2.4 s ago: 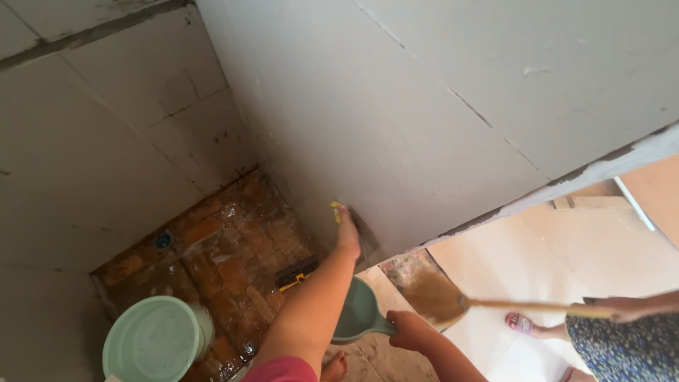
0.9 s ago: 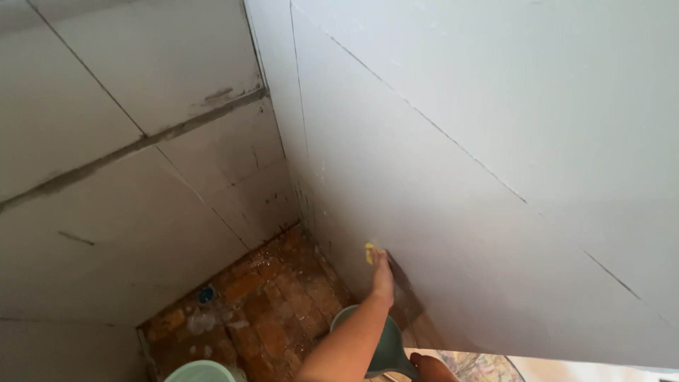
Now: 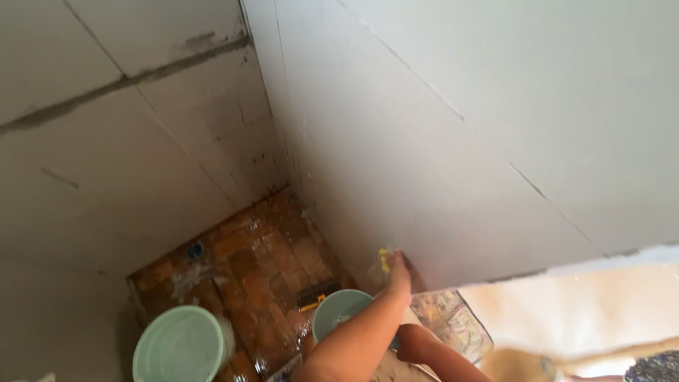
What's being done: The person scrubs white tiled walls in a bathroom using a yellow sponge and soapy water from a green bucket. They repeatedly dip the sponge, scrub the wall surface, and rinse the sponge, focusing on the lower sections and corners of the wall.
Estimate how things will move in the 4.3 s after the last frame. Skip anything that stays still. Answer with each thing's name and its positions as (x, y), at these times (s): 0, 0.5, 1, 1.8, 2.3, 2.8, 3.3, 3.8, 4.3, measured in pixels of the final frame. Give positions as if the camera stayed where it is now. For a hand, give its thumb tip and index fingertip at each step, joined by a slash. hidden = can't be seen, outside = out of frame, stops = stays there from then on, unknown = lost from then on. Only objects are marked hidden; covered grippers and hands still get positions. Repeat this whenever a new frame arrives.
yellow and green sponge: (385, 260) (391, 281) (376, 229) (452, 222) (286, 206) (208, 264) (153, 342) (136, 381) (116, 380)
green plastic water dipper: (346, 320) (359, 348) (367, 345) (361, 324) (319, 263) (237, 272) (198, 321) (212, 268) (161, 270)
left hand: (398, 250)/(402, 252) (399, 271)/(402, 273) (394, 239)/(382, 228) (448, 241)/(448, 225) (281, 204)/(281, 198) (208, 267)/(204, 260) (144, 342)/(147, 337) outside/(128, 380) outside/(108, 376)
right hand: (401, 355)/(395, 340) outside/(414, 366) outside/(421, 367) (410, 354)/(406, 342) (356, 302)/(355, 286) (290, 289)/(285, 276) (255, 312)/(246, 302) (245, 294)/(244, 280) (202, 300)/(193, 280)

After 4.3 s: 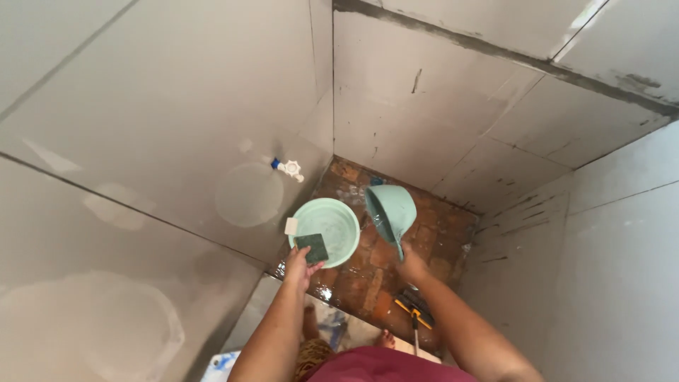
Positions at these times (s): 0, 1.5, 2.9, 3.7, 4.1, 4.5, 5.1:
yellow and green sponge: (311, 248) (416, 287) (489, 307) (456, 266) (431, 258) (412, 241) (416, 243)
green plastic water dipper: (389, 212) (395, 244) (545, 310) (499, 281) (502, 269) (498, 265) (423, 244)
left hand: (309, 246)/(308, 240) (415, 279)/(415, 279) (487, 302)/(487, 301) (453, 263)/(454, 263) (427, 254)/(429, 254) (410, 237)/(411, 236) (414, 241)/(414, 235)
right hand: (394, 258)/(398, 238) (406, 255)/(399, 246) (517, 360)/(528, 342) (485, 347)/(498, 328) (484, 319)/(487, 307) (473, 302)/(474, 295) (423, 307)/(425, 290)

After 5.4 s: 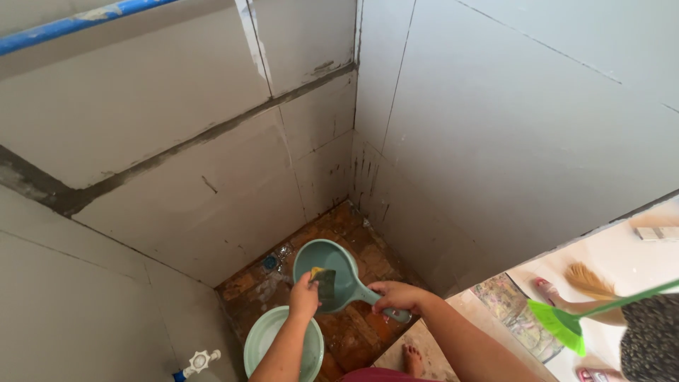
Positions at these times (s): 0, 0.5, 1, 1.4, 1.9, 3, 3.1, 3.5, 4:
yellow and green sponge: (323, 282) (298, 303) (259, 338) (269, 368) (283, 372) (277, 355) (272, 344) (305, 318) (327, 295)
green plastic water dipper: (326, 275) (329, 284) (301, 307) (299, 319) (292, 340) (295, 325) (297, 321) (300, 328) (328, 297)
left hand: (317, 282)/(315, 274) (294, 300)/(286, 294) (257, 339)/(251, 330) (268, 365)/(263, 363) (276, 369)/(275, 370) (277, 355)/(270, 357) (280, 345)/(270, 345) (306, 324)/(302, 312) (326, 286)/(317, 278)
right hand: (374, 310)/(363, 297) (363, 313)/(358, 306) (345, 323)/(344, 316) (335, 327)/(332, 322) (323, 331)/(317, 330) (332, 330)/(327, 324) (339, 327)/(332, 320) (350, 331)/(344, 319) (378, 321)/(376, 312)

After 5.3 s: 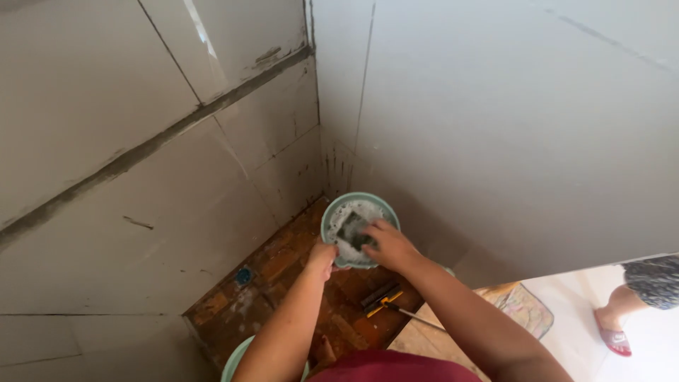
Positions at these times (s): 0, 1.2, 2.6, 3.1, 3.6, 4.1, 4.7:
yellow and green sponge: (355, 230) hidden (368, 220) (383, 224) (400, 236) (394, 242) (473, 136)
green plastic water dipper: (360, 229) (363, 225) (368, 235) (389, 238) (400, 248) (405, 252) (394, 239)
left hand: (340, 247)/(337, 231) (338, 246)/(336, 228) (339, 235)/(347, 221) (361, 250)/(362, 233) (372, 261)/(374, 242) (377, 263)/(378, 243) (368, 253)/(366, 234)
right hand: (366, 249)/(364, 229) (353, 242)/(342, 223) (363, 214)/(369, 221) (379, 244)/(377, 228) (397, 239)/(395, 229) (395, 260)/(387, 243) (459, 152)/(467, 138)

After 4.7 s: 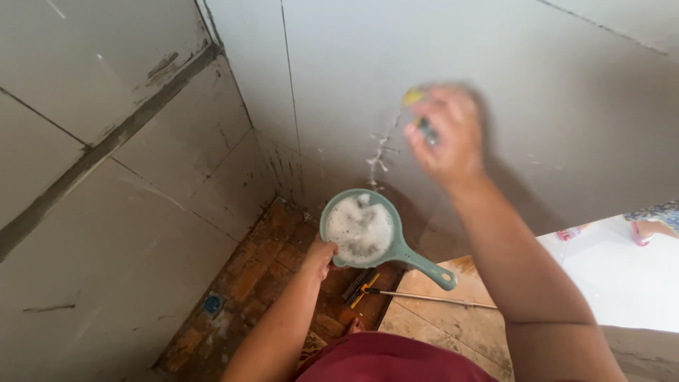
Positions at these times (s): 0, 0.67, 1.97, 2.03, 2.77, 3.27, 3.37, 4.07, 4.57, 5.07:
yellow and green sponge: (422, 111) (614, 47) (607, 175) (548, 198) (448, 154) (353, 155) (323, 170) (256, 237) (260, 243) (260, 258)
green plastic water dipper: (361, 228) (362, 230) (409, 247) (412, 248) (399, 250) (322, 242) (303, 242) (260, 240) (259, 243) (244, 264)
left hand: (337, 250)/(330, 229) (339, 250)/(336, 228) (377, 256)/(379, 236) (380, 257)/(383, 238) (369, 265)/(370, 241) (304, 265)/(299, 248) (290, 266)/(286, 253) (259, 264)/(262, 260) (266, 272)/(252, 266) (255, 286)/(244, 282)
right hand: (412, 132)/(417, 115) (527, 98)/(536, 61) (576, 191)/(583, 167) (533, 205)/(531, 180) (448, 177)/(431, 157) (353, 171)/(337, 164) (327, 176)/(316, 165) (261, 245)/(250, 240) (271, 259)/(258, 256) (259, 278)/(250, 273)

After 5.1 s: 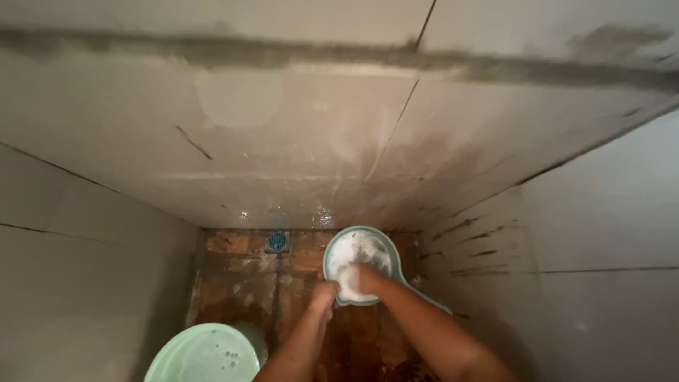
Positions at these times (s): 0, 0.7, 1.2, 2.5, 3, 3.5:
yellow and green sponge: (370, 272) (347, 273) (351, 273) (302, 197) (314, 140) (263, 100)
green plastic water dipper: (361, 265) (334, 279) (346, 275) (301, 312) stops
left hand: (340, 286)/(336, 269) (321, 290)/(320, 286) (332, 274)/(331, 274) (270, 177)/(302, 182) (294, 173)/(320, 178) (295, 172)/(319, 179)
right hand: (350, 283)/(347, 269) (335, 275)/(341, 267) (346, 264)/(346, 261) (315, 195)/(290, 184) (315, 166)/(302, 152) (265, 137)/(245, 116)

